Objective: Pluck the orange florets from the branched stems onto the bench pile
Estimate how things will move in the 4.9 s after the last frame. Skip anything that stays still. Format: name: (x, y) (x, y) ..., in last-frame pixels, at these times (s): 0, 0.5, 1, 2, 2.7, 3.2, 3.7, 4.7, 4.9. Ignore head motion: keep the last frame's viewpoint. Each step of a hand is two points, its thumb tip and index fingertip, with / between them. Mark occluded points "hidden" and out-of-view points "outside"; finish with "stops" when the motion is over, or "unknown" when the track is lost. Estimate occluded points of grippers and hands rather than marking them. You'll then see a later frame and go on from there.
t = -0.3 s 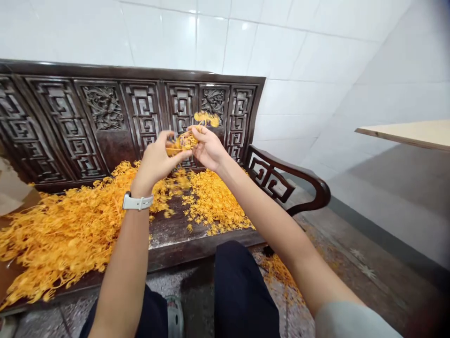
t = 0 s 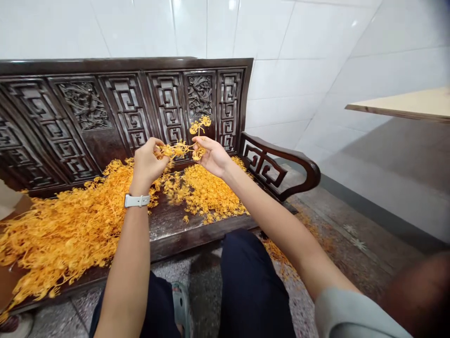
branched orange floret sprig: (180, 148) (190, 139) (209, 150) (159, 192) (200, 207) (193, 193) (194, 204) (166, 195) (183, 196)
left hand: (163, 158)/(164, 148) (160, 142)/(153, 134) (175, 156)/(176, 137) (155, 183)/(156, 184) (205, 203)/(192, 212) (167, 179)/(161, 194) (175, 187)/(163, 203) (154, 179)/(156, 192) (165, 180)/(167, 190)
right hand: (194, 138)/(195, 140) (220, 152)/(223, 154) (248, 151)/(251, 153) (233, 183)/(234, 170) (217, 176)/(224, 180) (229, 172)/(234, 174) (237, 178)/(243, 180) (223, 181)/(224, 180) (200, 185)/(201, 187)

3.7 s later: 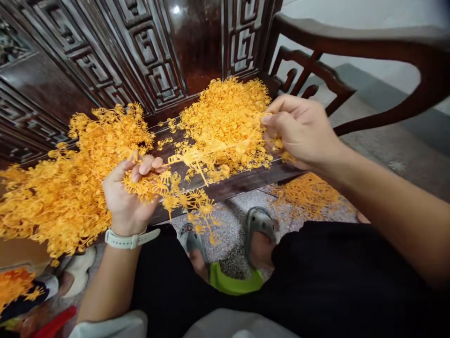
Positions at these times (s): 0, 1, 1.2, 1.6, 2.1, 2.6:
branched orange floret sprig: (176, 180) (138, 166) (163, 164) (157, 166) (167, 173) (138, 168)
left hand: (137, 156)/(127, 183) (101, 146)/(119, 164) (122, 145)/(133, 159) (108, 148)/(123, 169) (118, 148)/(120, 170) (91, 156)/(96, 161)
right hand: (255, 120)/(268, 122) (229, 127)/(231, 125) (187, 143)/(193, 143) (193, 151)/(201, 145) (207, 126)/(219, 127) (234, 122)/(236, 111)

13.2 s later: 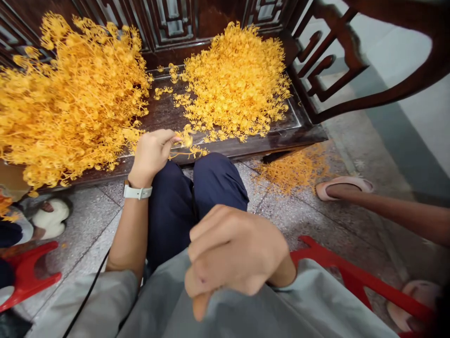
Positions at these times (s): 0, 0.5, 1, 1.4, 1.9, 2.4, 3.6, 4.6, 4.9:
branched orange floret sprig: (184, 142) (194, 145) (196, 152) (202, 164) (197, 135) (204, 140) (186, 149) (185, 151) (189, 151)
small orange floret: hidden hidden hidden hidden hidden hidden (337, 223) (297, 28) outside
left hand: (179, 141)/(177, 152) (191, 145)/(174, 160) (192, 151)/(175, 163) (194, 162)/(185, 173) (203, 109)/(200, 128) (214, 121)/(210, 141) (173, 110)/(180, 137) (164, 103)/(171, 128) (174, 113)/(180, 129)
right hand: (203, 287)/(202, 286) (221, 132)/(214, 131) (206, 156)/(201, 163) (214, 200)/(212, 220) (269, 92)/(253, 84) (297, 143)/(272, 139) (261, 130)/(248, 122) (261, 249)/(264, 226) (284, 87)/(278, 82)

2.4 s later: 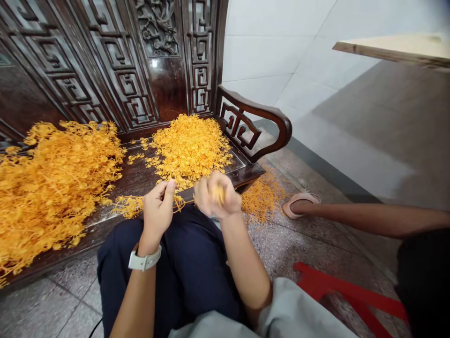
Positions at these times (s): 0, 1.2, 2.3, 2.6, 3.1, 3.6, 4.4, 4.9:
branched orange floret sprig: (169, 197) (154, 209) (154, 209) (157, 209) (156, 212) (144, 209) (184, 205) (187, 204)
small orange floret: hidden (241, 243) (197, 144) (189, 127) hidden hidden hidden hidden
left hand: (174, 183)/(175, 197) (140, 184)/(149, 199) (135, 177)/(141, 192) (143, 183)/(149, 192) (142, 180)/(147, 191) unknown
right hand: (215, 196)/(205, 194) (194, 192)/(191, 184) (222, 286)/(229, 263) (205, 164)/(205, 159) (166, 206)/(166, 205) (190, 193)/(198, 199) (201, 177)/(204, 187) (193, 164)/(200, 173)

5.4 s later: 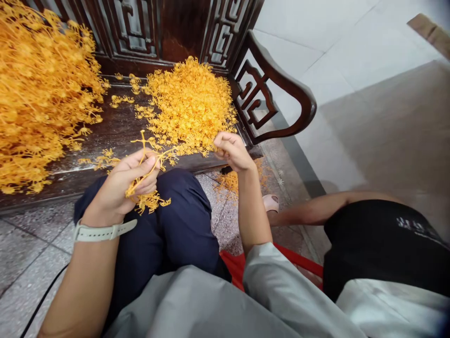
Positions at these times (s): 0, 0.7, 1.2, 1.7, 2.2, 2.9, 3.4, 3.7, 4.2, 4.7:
branched orange floret sprig: (149, 174) (150, 172) (122, 168) (121, 166) (118, 167) (152, 99) (174, 113) (185, 118) (212, 128) (183, 132)
left hand: (163, 159)/(157, 167) (164, 164)/(157, 176) (120, 157)/(112, 166) (111, 154)/(117, 158) (117, 154)/(121, 159) (168, 87)/(156, 80) (190, 119)/(183, 105) (199, 117)/(188, 103) (234, 145)/(215, 108) (201, 137)/(182, 105)
right hand: (213, 137)/(218, 145) (189, 122)/(198, 141) (195, 127)/(199, 122) (166, 164)/(162, 161) (150, 148)/(146, 135) (160, 73)/(172, 96) (187, 104)/(190, 113) (205, 121)/(202, 130) (228, 122)/(228, 125) (197, 137)/(196, 133)

